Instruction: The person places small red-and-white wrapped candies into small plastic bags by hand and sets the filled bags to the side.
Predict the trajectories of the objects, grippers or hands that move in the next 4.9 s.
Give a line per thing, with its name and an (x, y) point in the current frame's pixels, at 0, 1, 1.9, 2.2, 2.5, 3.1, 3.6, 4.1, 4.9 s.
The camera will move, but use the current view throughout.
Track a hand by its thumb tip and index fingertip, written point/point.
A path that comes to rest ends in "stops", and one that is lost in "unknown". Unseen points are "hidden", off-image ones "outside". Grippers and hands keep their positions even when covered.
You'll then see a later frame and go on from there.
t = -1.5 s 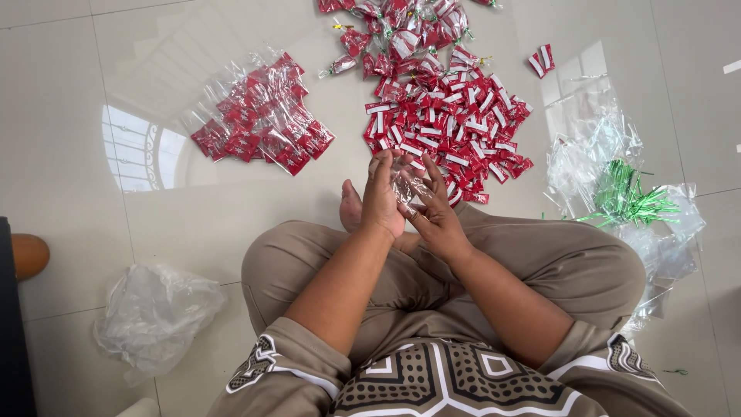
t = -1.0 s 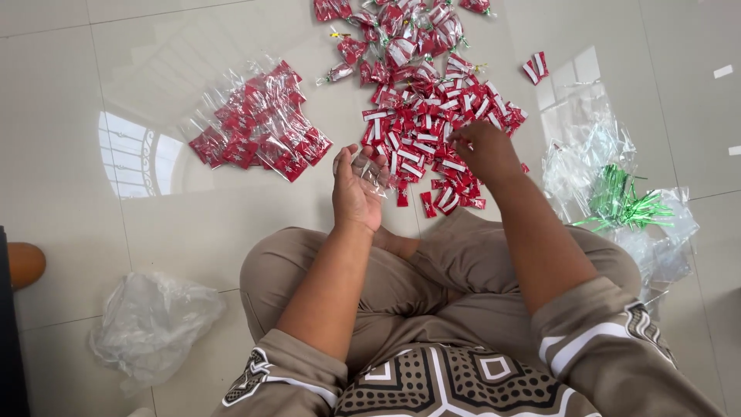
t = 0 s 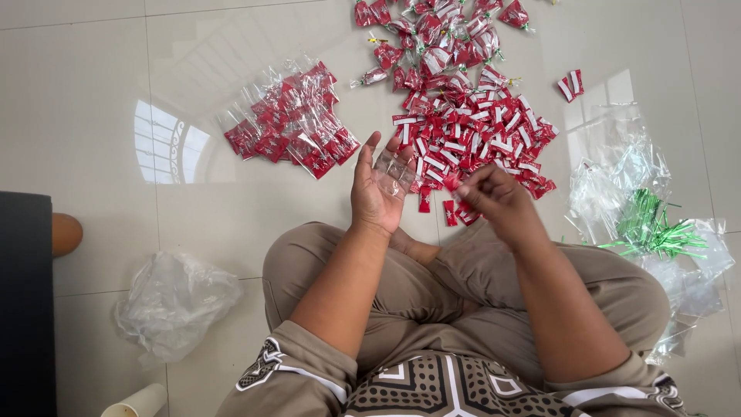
small clear plastic bag: (393, 174) (420, 183) (429, 183) (423, 175) (418, 170) (409, 169) (405, 171) (402, 167) (410, 169)
red-and-white wrapped candy: (454, 184) (422, 191) (423, 162) (419, 156) (409, 156) (400, 158) stops
red-and-white wrapped candy: hidden hidden hidden hidden hidden hidden (470, 167) (506, 149) (450, 182)
left hand: (361, 148)/(375, 138) (394, 154)/(402, 132) (409, 163)/(424, 141) (404, 162)/(418, 141) (396, 161)/(402, 147) (383, 153)/(391, 139) (381, 161)/(386, 145) (380, 157)/(385, 138) (383, 160)/(393, 140)
right hand: (463, 189)/(469, 182) (446, 198)/(422, 187) (451, 201)/(424, 178) (453, 199)/(431, 176) (446, 205)/(426, 178) (427, 201)/(417, 189) (465, 168)/(472, 149) (505, 157)/(521, 153) (459, 187)/(455, 186)

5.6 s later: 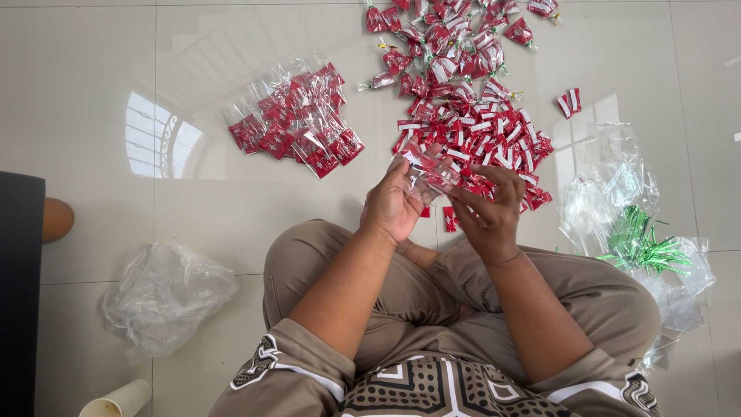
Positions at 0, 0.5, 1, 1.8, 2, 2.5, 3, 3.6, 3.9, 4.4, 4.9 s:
small clear plastic bag: (425, 171) (437, 176) (433, 175) (427, 167) (429, 169) (391, 165) (392, 161) (410, 151) (414, 142) (412, 142) (431, 157)
red-and-white wrapped candy: (417, 156) (429, 161) (421, 155) (416, 151) (417, 154) (389, 153) (393, 151) (411, 141) (419, 131) (420, 131) (423, 142)
red-and-white wrapped candy: (441, 181) (440, 175) (430, 168) (425, 162) (426, 165) (388, 165) (390, 162) (406, 150) (413, 142) (414, 141) (431, 153)
red-and-white wrapped candy: hidden hidden hidden hidden hidden hidden hidden hidden (481, 150) (466, 173) (446, 177)
left hand: (403, 155)/(410, 148) (423, 158)/(436, 152) (416, 153)/(429, 147) (398, 144)/(426, 141) (397, 153)/(425, 143) (371, 159)/(376, 141) (392, 155)/(386, 149) (413, 164)/(390, 135) (412, 161)/(387, 134) (410, 159)/(397, 147) (423, 166)/(419, 156)
right hand: (453, 193)/(447, 188) (455, 199)/(429, 181) (463, 198)/(437, 176) (455, 202)/(430, 178) (455, 203)/(431, 181) (495, 176)/(493, 159) (453, 197)/(443, 181) (467, 178)/(465, 160) (481, 162)/(487, 161) (473, 188)/(485, 185) (460, 190)/(458, 180)

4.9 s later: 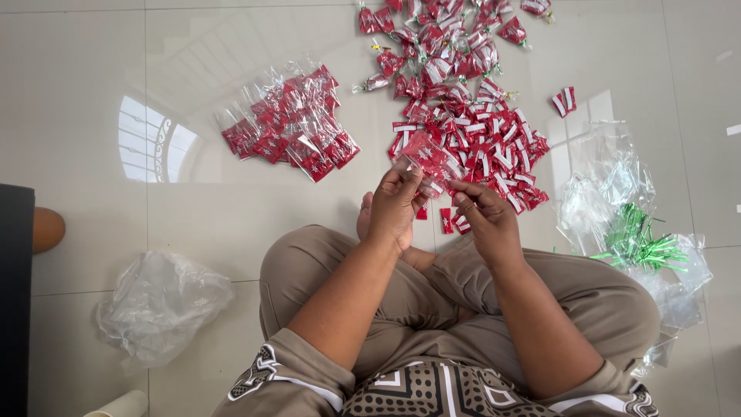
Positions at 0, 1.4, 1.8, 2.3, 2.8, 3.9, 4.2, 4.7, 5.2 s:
small clear plastic bag: (426, 161) (433, 164) (441, 163) (443, 164) (446, 168) (446, 174) (307, 84) (265, 168) (285, 159)
red-and-white wrapped candy: (418, 146) (423, 148) (431, 147) (434, 148) (439, 154) hidden hidden hidden hidden
red-and-white wrapped candy: (426, 156) (430, 157) (439, 158) (440, 158) (445, 164) hidden hidden hidden hidden
left hand: (418, 170)/(415, 159) (422, 173)/(430, 177) (425, 171)/(434, 172) (427, 171)/(432, 178) (432, 175)/(439, 187) (429, 168)/(425, 168) (295, 103)/(295, 99) (251, 185)/(255, 187) (318, 211)/(312, 183)
right hand: (457, 194)/(454, 184) (461, 204)/(441, 186) (453, 210)/(433, 188) (455, 211)/(430, 190) (446, 228)/(436, 183) (468, 195)/(471, 179) (537, 195)/(543, 168) (638, 248)/(642, 233) (573, 233)/(586, 205)

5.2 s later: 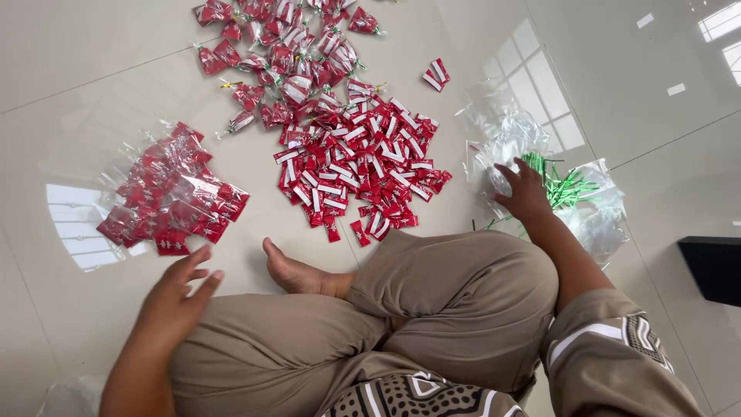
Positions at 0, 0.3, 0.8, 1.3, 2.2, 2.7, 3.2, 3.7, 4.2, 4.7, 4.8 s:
small clear plastic bag: hidden hidden hidden (505, 173) (476, 166) (349, 216) (349, 210) (353, 211) (341, 218) stops
left hand: (218, 278)/(209, 249) (316, 268)/(313, 226) (340, 258)/(339, 230) (343, 257)/(342, 228) (350, 231)/(348, 206) (345, 224)/(346, 223) (337, 219)/(336, 223) (343, 221)/(336, 214) (338, 215)/(334, 216) stops
right hand: (496, 196)/(499, 166) (510, 180)/(507, 173) (503, 179)/(495, 163) (515, 185)/(512, 164) (489, 162)/(494, 134) (373, 221)/(373, 208) (376, 199)/(375, 191) (370, 212)/(372, 185) (360, 225)/(356, 206) (355, 227)/(354, 217) (360, 216)/(359, 204)

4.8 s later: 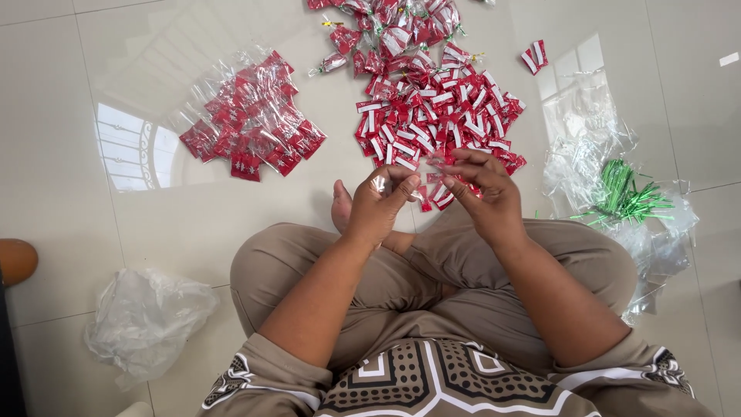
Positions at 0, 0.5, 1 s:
right hand: (444, 182)/(446, 170) (442, 187)/(447, 183) (436, 198)/(439, 181)

